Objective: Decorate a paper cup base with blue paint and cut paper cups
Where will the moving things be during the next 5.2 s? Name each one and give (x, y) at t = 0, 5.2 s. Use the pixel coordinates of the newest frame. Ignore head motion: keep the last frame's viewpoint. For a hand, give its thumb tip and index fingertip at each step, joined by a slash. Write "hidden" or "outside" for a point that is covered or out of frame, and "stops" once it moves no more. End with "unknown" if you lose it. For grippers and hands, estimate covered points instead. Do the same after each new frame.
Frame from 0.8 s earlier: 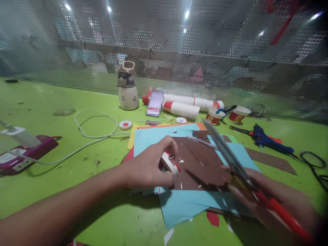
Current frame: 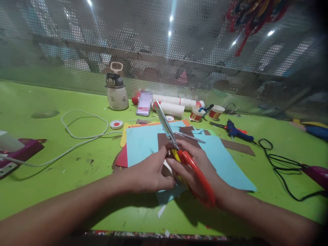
cut white and red paper cup base: (168, 166) (157, 135)
left hand: (173, 181)/(180, 157) (164, 142)/(162, 128)

